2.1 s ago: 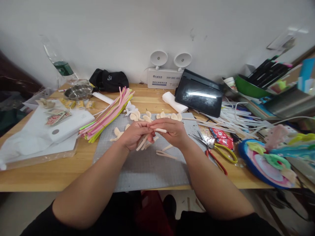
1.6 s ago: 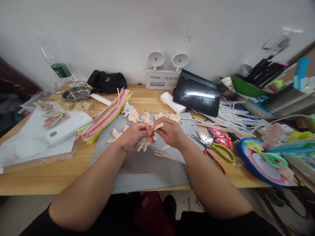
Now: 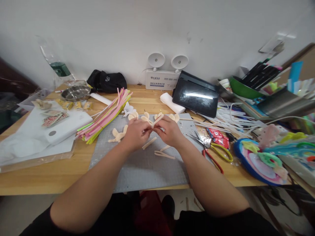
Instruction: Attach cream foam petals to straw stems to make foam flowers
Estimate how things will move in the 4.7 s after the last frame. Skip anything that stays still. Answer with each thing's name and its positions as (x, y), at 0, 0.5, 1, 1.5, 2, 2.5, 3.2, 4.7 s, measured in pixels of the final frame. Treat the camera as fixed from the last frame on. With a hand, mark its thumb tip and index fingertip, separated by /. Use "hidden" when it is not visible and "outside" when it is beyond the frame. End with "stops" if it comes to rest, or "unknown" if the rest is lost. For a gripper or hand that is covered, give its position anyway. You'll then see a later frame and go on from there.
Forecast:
cream pipe cleaner petal piece: (152, 126) (150, 122) (145, 122) (153, 127) (149, 127) (153, 130) (157, 130) (154, 130)
left hand: (151, 131)/(150, 135) (151, 124)/(150, 127) (146, 121)/(145, 123) (154, 133)/(151, 138) (153, 131)/(148, 138) (152, 126)/(151, 123) (157, 132)/(156, 133) (156, 131)/(152, 133)
right hand: (154, 128)/(155, 130) (154, 124)/(153, 126) (148, 129)/(144, 123) (157, 129)/(156, 133) (153, 128)/(152, 131) (154, 128)/(156, 132) (156, 123)/(158, 127) (155, 129)/(155, 129)

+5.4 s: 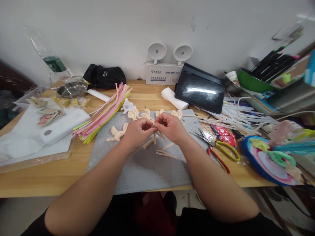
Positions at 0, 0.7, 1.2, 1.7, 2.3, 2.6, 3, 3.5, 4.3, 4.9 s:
left hand: (157, 129)/(154, 129) (151, 127)/(151, 127) (155, 125)/(153, 128) (157, 126)/(156, 131) (156, 125)/(155, 131) (157, 124)/(157, 128) (158, 124)/(158, 128) (155, 121)/(156, 127) (158, 127)/(157, 134) (156, 122)/(153, 135)
right hand: (155, 125)/(156, 125) (156, 124)/(155, 124) (156, 121)/(157, 121) (156, 123)/(158, 123) (157, 125)/(156, 123) (156, 123)/(156, 121) (157, 121)/(156, 118) (155, 123)/(154, 125) (158, 118)/(158, 122) (155, 120)/(145, 120)

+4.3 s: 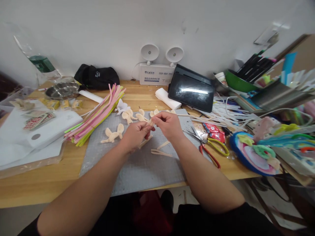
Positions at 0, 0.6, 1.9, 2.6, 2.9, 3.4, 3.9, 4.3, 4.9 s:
left hand: (152, 126)/(151, 134) (150, 122)/(147, 135) (147, 123)/(147, 125) (149, 128)/(148, 131) (150, 127)/(148, 134) (150, 122)/(151, 128) (151, 126)/(152, 131) (151, 125)/(149, 130) (149, 124)/(145, 128)
right hand: (152, 118)/(152, 122) (149, 120)/(139, 120) (144, 125)/(145, 132) (151, 128)/(153, 134) (149, 127)/(150, 127) (150, 123)/(145, 116) (151, 125)/(147, 117) (150, 124)/(148, 116) (151, 122)/(154, 117)

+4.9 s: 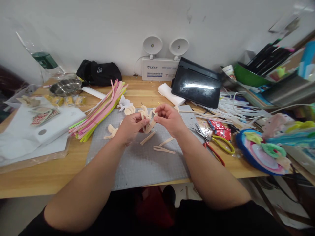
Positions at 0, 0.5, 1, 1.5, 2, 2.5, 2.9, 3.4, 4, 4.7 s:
cream pipe cleaner petal piece: (151, 123) (152, 122) (152, 122) (150, 123) (149, 129) (148, 125) (149, 117) (150, 118) (151, 118) (150, 121)
left hand: (151, 120)/(147, 124) (152, 121)/(148, 125) (155, 124)/(151, 126) (152, 122)/(149, 108) (155, 127)/(152, 133) (150, 120)/(151, 127) (146, 115)/(146, 120) (151, 121)/(147, 122) (150, 121)/(146, 124) (152, 123)/(150, 131)
right hand: (153, 118)/(156, 113) (154, 119)/(160, 116) (154, 119)/(157, 115) (153, 119)/(155, 114) (151, 124)/(148, 114) (153, 121)/(154, 119) (155, 115)/(157, 114) (156, 115)/(157, 114) (154, 116)/(156, 116) (150, 122)/(152, 122)

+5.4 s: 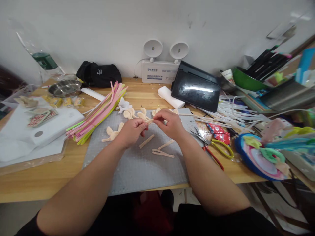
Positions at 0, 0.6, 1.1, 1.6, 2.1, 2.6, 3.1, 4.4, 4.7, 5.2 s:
cream pipe cleaner petal piece: (150, 121) (149, 121) (150, 120) (149, 120) (147, 127) (150, 123) (143, 121) (152, 128) (152, 125) (145, 122)
left hand: (146, 124)/(145, 131) (148, 124)/(147, 131) (148, 124)/(148, 130) (148, 123)/(148, 129) (148, 133)/(146, 138) (148, 125)/(149, 131) (144, 121)/(145, 128) (150, 130)/(148, 138) (151, 128)/(150, 135) (147, 124)/(147, 131)
right hand: (153, 120)/(152, 121) (152, 120)/(152, 120) (152, 120)/(153, 119) (152, 119)/(153, 120) (150, 128)/(149, 132) (151, 124)/(152, 125) (148, 124)/(143, 126) (152, 133)/(150, 126) (150, 127)/(151, 125) (149, 128)/(147, 119)

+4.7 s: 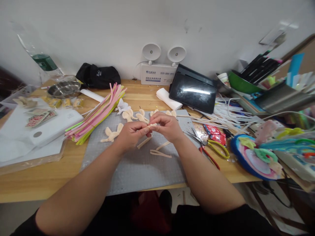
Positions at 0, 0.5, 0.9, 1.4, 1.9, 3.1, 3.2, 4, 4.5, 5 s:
cream pipe cleaner petal piece: (152, 126) (145, 123) (147, 126) (144, 122) (147, 119) (150, 123) (150, 124) (152, 126) (154, 127) (148, 127)
left hand: (150, 128)/(150, 136) (146, 125)/(147, 132) (149, 129)/(148, 135) (146, 126)/(144, 128) (149, 125)/(150, 131) (150, 129)/(148, 137) (150, 129)/(149, 137) (155, 136)/(156, 138) (153, 131)/(153, 139) (153, 130)/(153, 137)
right hand: (149, 128)/(151, 126) (148, 129)/(147, 120) (150, 129)/(148, 129) (148, 124)/(149, 124) (151, 119)/(150, 120) (152, 118)/(152, 126) (153, 117)/(154, 126) (151, 116)/(156, 129) (150, 118)/(152, 132) (149, 121)/(151, 133)

